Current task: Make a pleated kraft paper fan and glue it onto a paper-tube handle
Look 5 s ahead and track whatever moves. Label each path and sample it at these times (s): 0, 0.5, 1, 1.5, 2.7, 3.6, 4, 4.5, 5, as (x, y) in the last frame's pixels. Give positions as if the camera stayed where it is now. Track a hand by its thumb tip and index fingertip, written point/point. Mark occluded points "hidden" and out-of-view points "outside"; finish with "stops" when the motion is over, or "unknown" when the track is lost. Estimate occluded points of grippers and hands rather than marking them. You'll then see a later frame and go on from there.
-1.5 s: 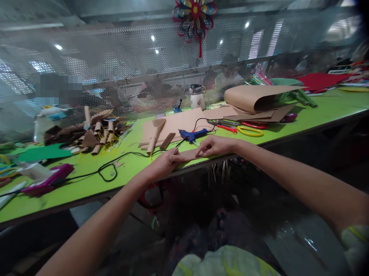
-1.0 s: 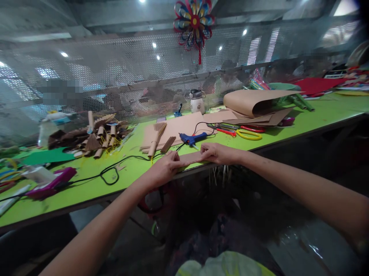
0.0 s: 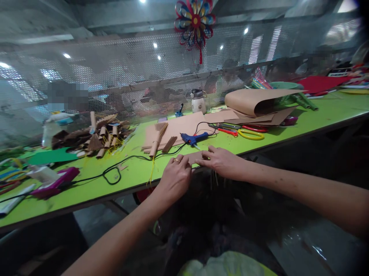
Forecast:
small folded kraft paper sheet: (194, 158) (192, 158) (189, 159) (190, 160) (190, 167) (192, 168) stops
left hand: (193, 170)/(190, 170) (193, 172)/(191, 170) (193, 174)/(192, 168) (182, 178)/(179, 171) (185, 159)/(187, 161) (188, 161)/(188, 165) (181, 163)/(183, 167) (182, 168)/(183, 171) (192, 154)/(189, 161)
right hand: (210, 164)/(196, 162) (224, 163)/(208, 159) (195, 177)/(193, 167) (197, 177)/(193, 166) (197, 157)/(196, 159) (199, 162)/(201, 164) (200, 163)/(201, 163) (204, 162)/(204, 163) (207, 160)/(206, 163)

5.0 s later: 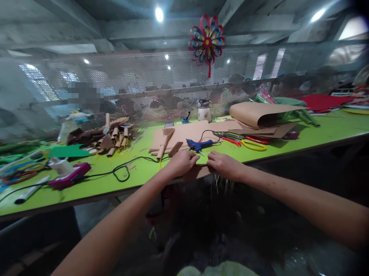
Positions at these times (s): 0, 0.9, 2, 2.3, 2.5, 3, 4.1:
small folded kraft paper sheet: (199, 172) (201, 176) (204, 181) (205, 181) (206, 181) (207, 182) (206, 172)
left hand: (198, 158)/(195, 165) (204, 168)/(202, 172) (198, 176)/(195, 180) (196, 176)/(196, 180) (199, 176)/(197, 180) (194, 180)/(192, 185) (198, 172)/(189, 183)
right hand: (212, 165)/(211, 169) (207, 167)/(205, 166) (211, 172)/(209, 176) (213, 171)/(211, 175) (207, 172)/(207, 175) (209, 174)/(210, 176) (216, 163)/(217, 164)

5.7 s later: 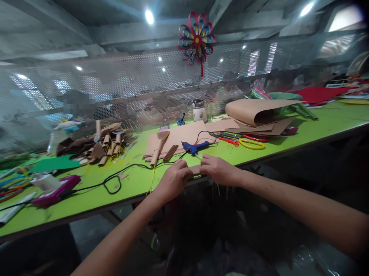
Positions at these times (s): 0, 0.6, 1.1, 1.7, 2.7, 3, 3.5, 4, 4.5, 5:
left hand: (190, 173)/(191, 179) (187, 171)/(189, 175) (189, 173)/(190, 175) (189, 172)/(187, 176) (182, 175)/(180, 179) (182, 176)/(180, 177) (183, 179)/(195, 180) (187, 180)/(193, 181) (180, 185)/(189, 181) (188, 176)/(189, 180)
right hand: (203, 171)/(204, 176) (205, 170)/(204, 171) (206, 170)/(206, 171) (207, 170)/(206, 171) (207, 170)/(205, 171) (207, 171)/(202, 171) (207, 169)/(201, 172) (209, 177)/(199, 175) (219, 176)/(208, 173) (212, 174)/(211, 176)

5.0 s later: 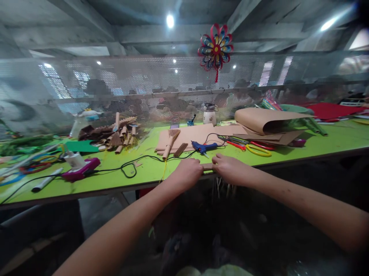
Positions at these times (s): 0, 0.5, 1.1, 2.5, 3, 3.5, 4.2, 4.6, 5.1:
left hand: (197, 170)/(198, 174) (199, 165)/(199, 168) (202, 166)/(201, 169) (195, 169)/(195, 173) (191, 171)/(195, 174) (195, 170)/(199, 169) (209, 162)/(201, 170) (206, 163)/(201, 170) (205, 166)/(200, 176)
right hand: (219, 171)/(217, 173) (213, 164)/(212, 168) (209, 165)/(209, 170) (214, 167)/(214, 170) (214, 168)/(213, 170) (214, 174)/(213, 174) (214, 163)/(212, 166) (214, 164)/(207, 156) (215, 164)/(215, 166)

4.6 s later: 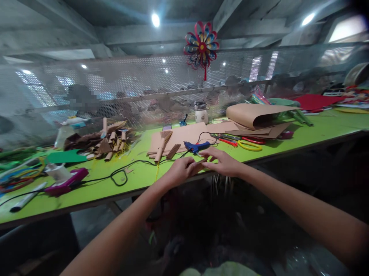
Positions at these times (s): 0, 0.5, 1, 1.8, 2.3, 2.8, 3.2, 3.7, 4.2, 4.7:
left hand: (198, 165)/(193, 172) (197, 168)/(192, 178) (194, 171)/(193, 176) (189, 174)/(186, 179) (185, 170)/(188, 173) (185, 171)/(185, 173) (186, 171)/(184, 173) (186, 171)/(183, 175) (192, 167)/(192, 171) (189, 168)/(188, 173)
right hand: (205, 165)/(199, 157) (206, 165)/(207, 167) (207, 165)/(207, 168) (205, 168)/(205, 170) (205, 168)/(205, 170) (200, 168)/(201, 171) (200, 167)/(201, 170) (201, 166)/(202, 169) (198, 167)/(196, 169) (199, 167)/(198, 170)

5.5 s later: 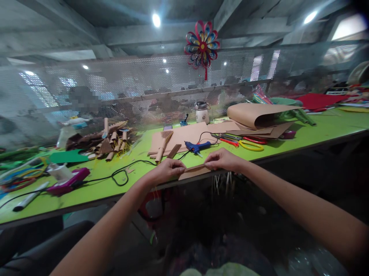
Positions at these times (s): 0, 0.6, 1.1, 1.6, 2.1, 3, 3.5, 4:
small folded kraft paper sheet: (195, 171) (203, 161) (200, 167) (193, 170) (194, 172) (196, 172) (197, 172) (199, 170)
left hand: (187, 171)/(185, 175) (204, 172)/(207, 175) (192, 161)/(194, 158) (186, 168)/(186, 171) (192, 170)/(191, 171) (186, 172)/(188, 176) (185, 176)/(190, 178) (190, 170)/(189, 175)
right hand: (206, 167)/(206, 168) (205, 160)/(201, 161) (197, 166)/(200, 169) (199, 168)/(199, 169) (198, 167)/(198, 170) (207, 166)/(207, 170) (209, 167)/(207, 171) (214, 171)/(209, 172)

